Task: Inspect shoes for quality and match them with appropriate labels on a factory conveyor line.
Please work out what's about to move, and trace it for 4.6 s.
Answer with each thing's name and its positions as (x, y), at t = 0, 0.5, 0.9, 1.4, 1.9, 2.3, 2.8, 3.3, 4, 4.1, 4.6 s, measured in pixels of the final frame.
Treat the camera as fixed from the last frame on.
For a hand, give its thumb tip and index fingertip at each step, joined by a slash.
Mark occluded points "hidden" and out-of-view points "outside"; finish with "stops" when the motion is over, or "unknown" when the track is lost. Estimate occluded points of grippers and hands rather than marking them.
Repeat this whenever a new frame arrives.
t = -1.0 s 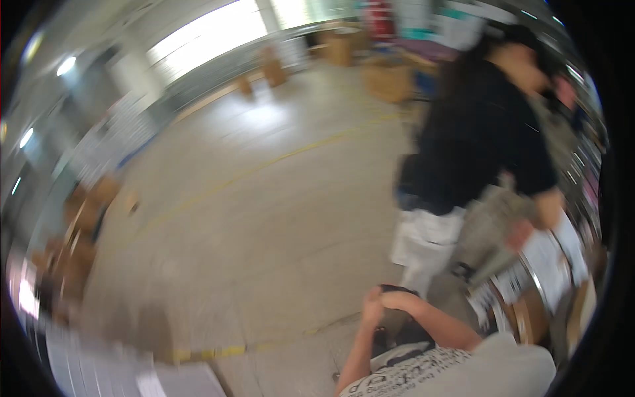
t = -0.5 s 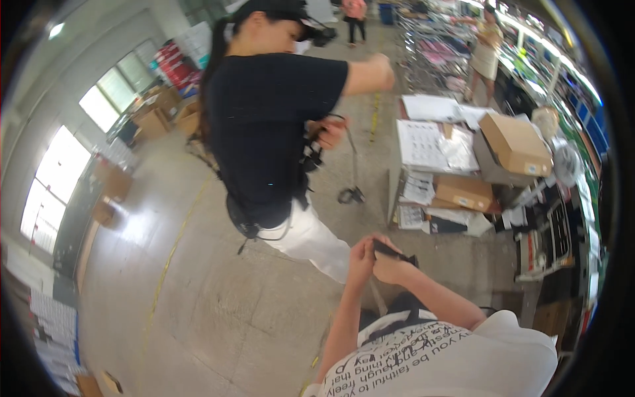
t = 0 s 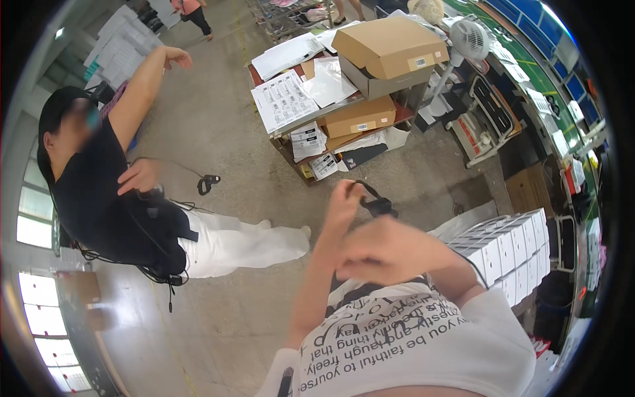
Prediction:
brown cardboard shoe box with hinged lid: (359, 117) (359, 117) (359, 117) (359, 117) (359, 117) (359, 117) hidden hidden (373, 153) (355, 153) (291, 82)
left hand: (361, 185)/(361, 191) (380, 251)/(375, 255) (287, 297)/(281, 283) (118, 375)/(118, 363) (318, 253)/(320, 244) (363, 191)/(354, 192) (351, 143)/(343, 138) (349, 134)/(342, 135) (348, 189)/(329, 191) (324, 196)/(299, 198) (282, 119)/(276, 128)
right hand: (351, 270)/(341, 262) (276, 202)/(248, 185) (140, 214)/(142, 208) (194, 276)/(186, 263) (374, 197)/(374, 203) (414, 137)/(413, 141) (414, 121)/(415, 124) (389, 113)/(390, 116) (425, 169)/(421, 177) (416, 171)/(411, 180) (324, 109)/(328, 116)

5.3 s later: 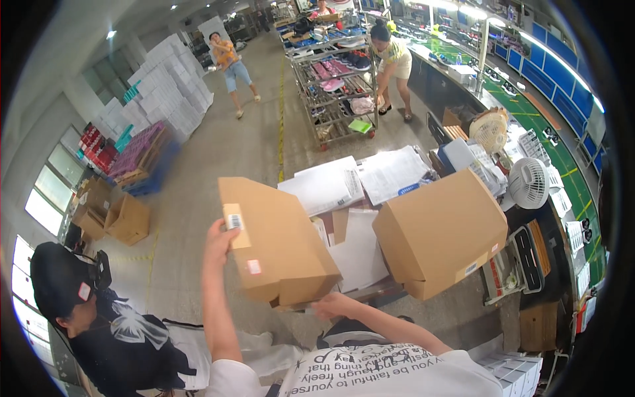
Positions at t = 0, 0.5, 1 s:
brown cardboard shoe box with hinged lid: (278, 244) (294, 221) (293, 221)
left hand: (239, 230)/(232, 221) (305, 230)/(295, 217) (260, 266)/(257, 261)
right hand: (312, 304)/(316, 301) (357, 239)/(384, 213) (379, 234)/(388, 218)

